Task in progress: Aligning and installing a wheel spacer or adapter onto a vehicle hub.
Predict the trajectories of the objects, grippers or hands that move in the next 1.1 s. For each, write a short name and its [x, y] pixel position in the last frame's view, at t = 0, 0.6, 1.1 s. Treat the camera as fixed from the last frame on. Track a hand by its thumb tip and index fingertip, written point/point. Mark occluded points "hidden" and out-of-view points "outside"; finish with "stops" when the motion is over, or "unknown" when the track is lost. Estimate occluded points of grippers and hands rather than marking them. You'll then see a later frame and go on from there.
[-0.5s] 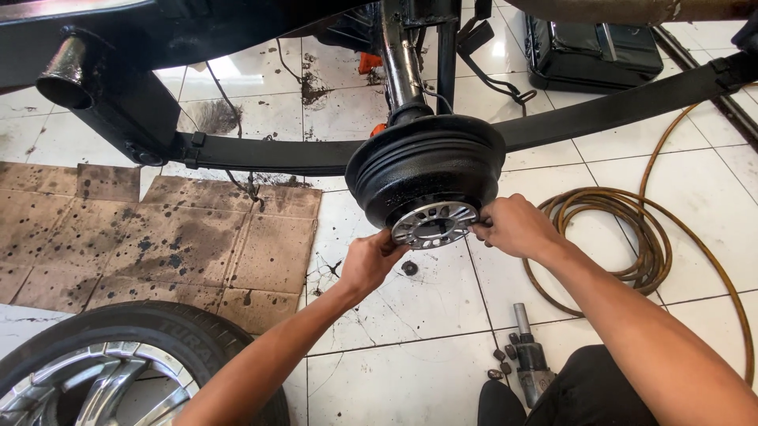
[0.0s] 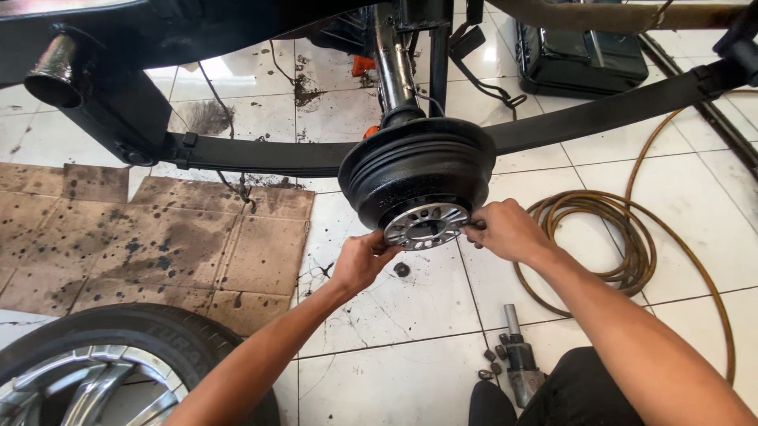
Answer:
right hand: [465, 231]/[472, 234] [465, 234]/[468, 233] [459, 225]/[463, 213]

